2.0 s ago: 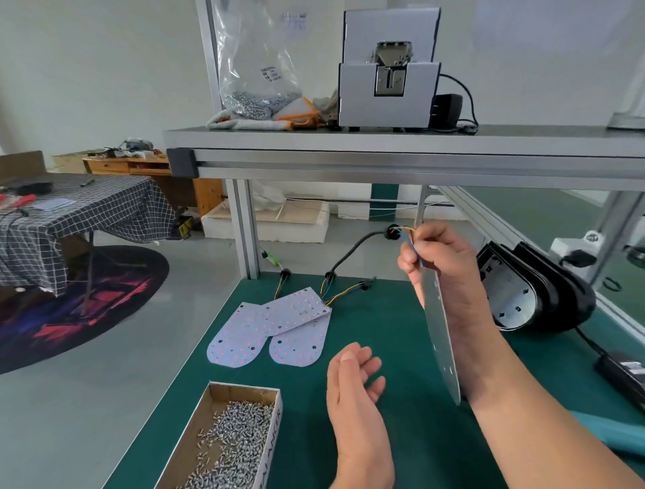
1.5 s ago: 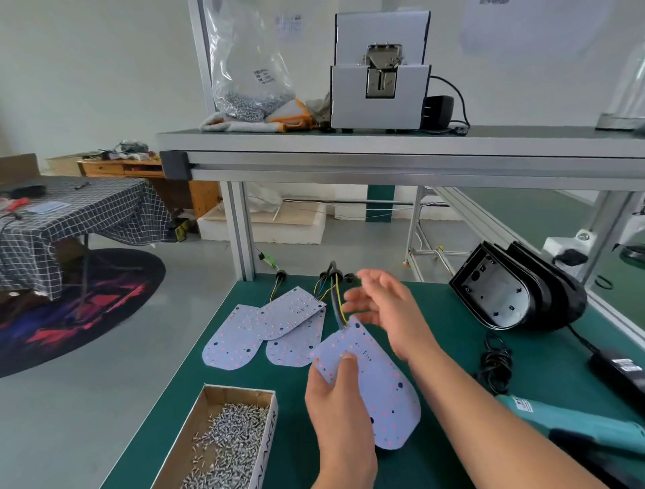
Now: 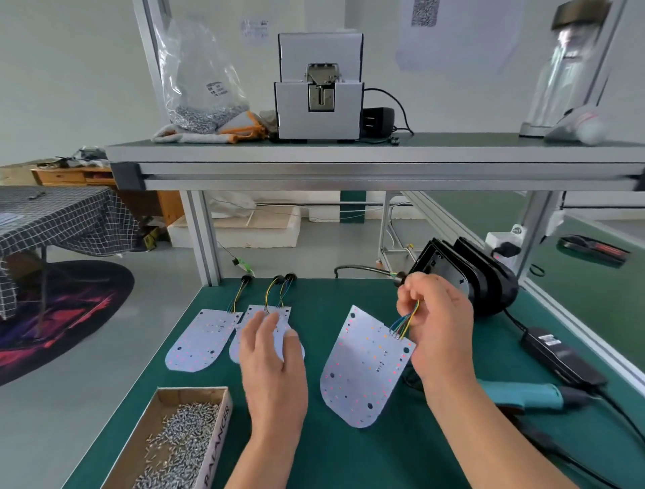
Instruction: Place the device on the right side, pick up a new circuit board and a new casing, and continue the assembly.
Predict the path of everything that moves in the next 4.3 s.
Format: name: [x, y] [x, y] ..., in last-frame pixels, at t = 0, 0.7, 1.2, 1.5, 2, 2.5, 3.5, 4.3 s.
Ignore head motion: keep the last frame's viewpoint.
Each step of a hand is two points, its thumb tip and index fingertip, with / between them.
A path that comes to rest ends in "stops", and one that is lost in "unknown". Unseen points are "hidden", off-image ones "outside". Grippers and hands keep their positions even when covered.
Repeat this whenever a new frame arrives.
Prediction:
white LED circuit board with long black cable: [365, 366] [334, 428] outside outside [361, 445] [361, 448] [381, 423] [393, 424]
white LED circuit board with short wires: [274, 331] [303, 328] stops
left hand: [287, 331]/[277, 310] [344, 327]/[364, 339] [428, 469]/[390, 464] [414, 453]/[386, 461] [346, 350]/[353, 343] [373, 358]/[363, 376] [366, 373]/[370, 333] [338, 330]/[354, 308]
right hand: [408, 289]/[412, 304] [400, 371]/[389, 388] [395, 334]/[385, 342] [417, 335]/[401, 328] [396, 375]/[396, 415] [392, 387]/[407, 422] [390, 333]/[375, 339] [395, 352]/[394, 322]

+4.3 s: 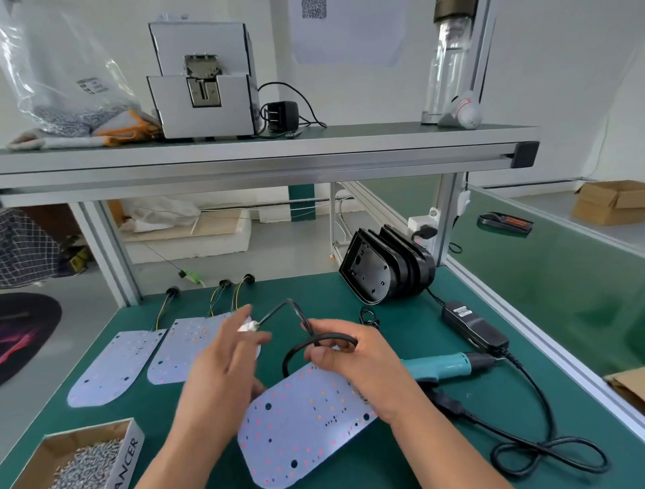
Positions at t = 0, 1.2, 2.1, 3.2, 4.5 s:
white LED circuit board with long black cable: [305, 423] [325, 390] [396, 423] [354, 429] [335, 438]
black plastic casing: [368, 267] [363, 268] [267, 318] [256, 364] [239, 377]
left hand: [248, 337]/[263, 311] [345, 292]/[342, 292] [243, 327]/[241, 327] [231, 359]/[235, 346] [222, 332]/[227, 338]
right hand: [308, 349]/[304, 319] [324, 372]/[313, 362] [371, 358]/[348, 336] [348, 359]/[334, 330] [326, 372]/[316, 351]

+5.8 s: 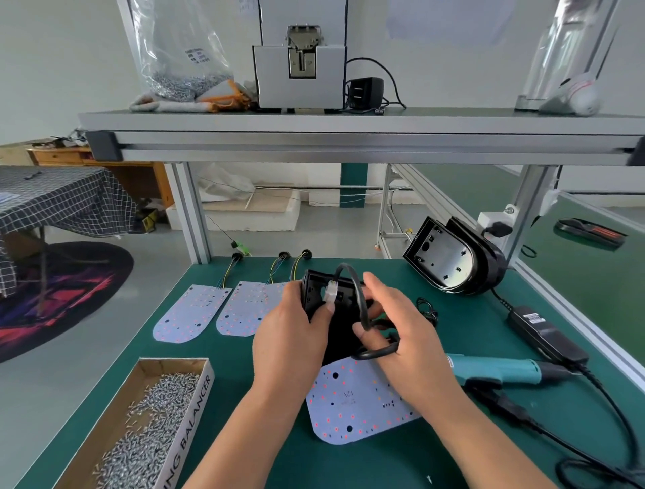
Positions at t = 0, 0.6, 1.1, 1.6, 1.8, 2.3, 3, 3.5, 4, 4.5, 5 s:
white LED circuit board with long black cable: [360, 400] [363, 399] [362, 402] [360, 403] [365, 407] [366, 406] [377, 444] [385, 452] [389, 466] [387, 488] [388, 488]
black plastic casing: [338, 318] [353, 319] [349, 318] [351, 318] [357, 318] [330, 317] [353, 332] [381, 297] [365, 310] [339, 330] [335, 343]
left hand: [329, 297]/[312, 297] [333, 314]/[338, 284] [333, 310]/[336, 268] [336, 320]/[349, 279] [351, 329]/[366, 290] [319, 318]/[323, 282] [304, 274]/[326, 266] [291, 328]/[299, 326] [311, 295]/[319, 284] [267, 326]/[277, 299] [266, 305]/[275, 314]
right hand: [357, 327]/[362, 271] [375, 303]/[387, 305] [386, 328]/[381, 322] [371, 328]/[370, 317] [373, 327]/[364, 309] [384, 326]/[378, 282] [378, 311]/[373, 308] [409, 292]/[402, 299] [390, 296]/[384, 300] [364, 309]/[361, 301] [363, 321]/[357, 314]

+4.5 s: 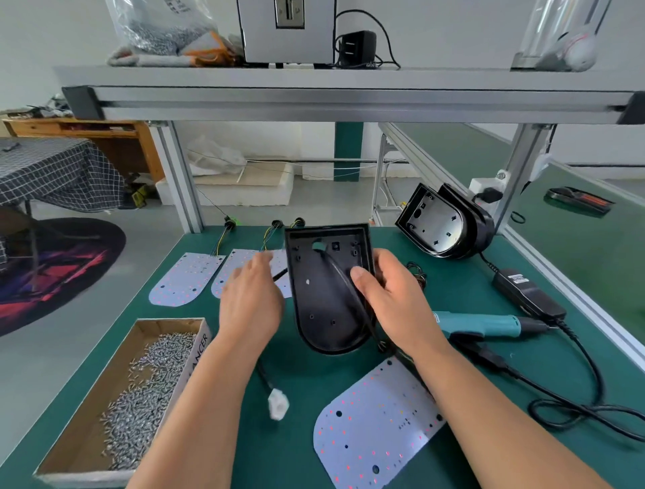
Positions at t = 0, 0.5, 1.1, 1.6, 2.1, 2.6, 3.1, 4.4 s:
white LED circuit board with long black cable: [375, 425] [376, 426] [376, 421] [362, 390] [375, 389] [374, 390] [359, 389] [354, 380]
black plastic casing: [331, 288] [327, 301] [332, 300] [303, 286] [331, 303] [325, 297] [325, 291] [339, 282]
left hand: [261, 288]/[271, 263] [260, 268]/[269, 276] [309, 272]/[317, 259] [274, 262]/[291, 265] [310, 259]/[320, 252] [314, 253]/[325, 260] [296, 248]/[305, 257] [348, 271]/[341, 263]
right hand: [355, 268]/[352, 261] [354, 280]/[349, 273] [362, 276]/[347, 279] [369, 281]/[359, 273] [386, 265]/[376, 247] [381, 269]/[368, 260] [360, 275]/[353, 258] [368, 255]/[369, 241]

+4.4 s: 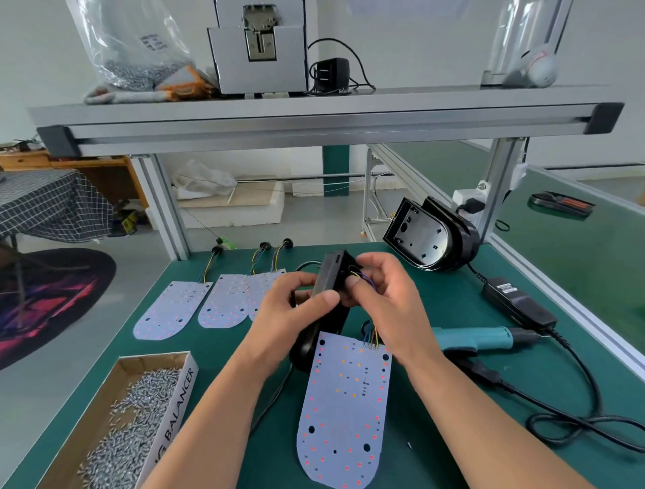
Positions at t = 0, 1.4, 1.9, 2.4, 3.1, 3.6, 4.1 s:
white LED circuit board with long black cable: [345, 408] [343, 399] [352, 398] [363, 391] [358, 383] [359, 351] [353, 310]
black plastic casing: [324, 305] [348, 290] [357, 288] [354, 288] [343, 284] [329, 281] [349, 310]
left hand: [332, 294]/[327, 285] [352, 294]/[358, 293] [362, 300]/[365, 288] [361, 298]/[362, 290] [352, 291]/[355, 296] [308, 272]/[299, 302] [339, 281]/[337, 295]
right hand: [352, 276]/[352, 262] [360, 267]/[363, 268] [369, 267]/[370, 268] [362, 272]/[356, 261] [358, 288]/[343, 265] [366, 309]/[367, 316] [377, 286]/[381, 280]

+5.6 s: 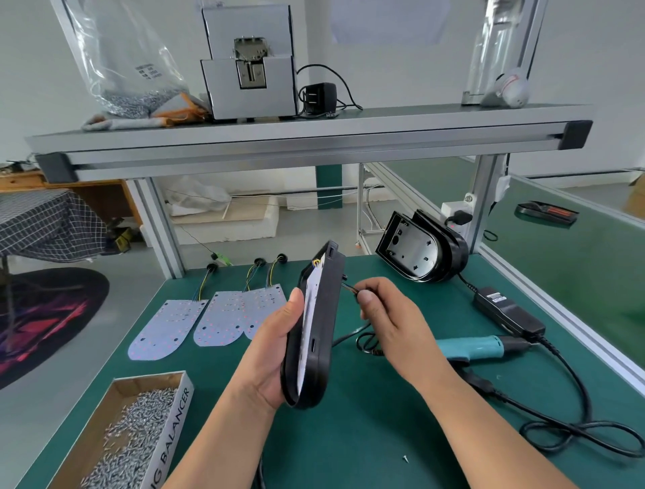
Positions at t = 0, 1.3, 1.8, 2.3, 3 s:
black plastic casing: [316, 326] [318, 348] [315, 337] [330, 363] [334, 383]
left hand: [299, 291]/[329, 307] [304, 310]/[301, 275] [291, 306]/[290, 278] [307, 322]/[309, 307] [324, 317]/[326, 307]
right hand: [363, 290]/[355, 296] [357, 298]/[357, 280] [426, 276]/[421, 264] [356, 306]/[358, 297] [357, 307]/[353, 296]

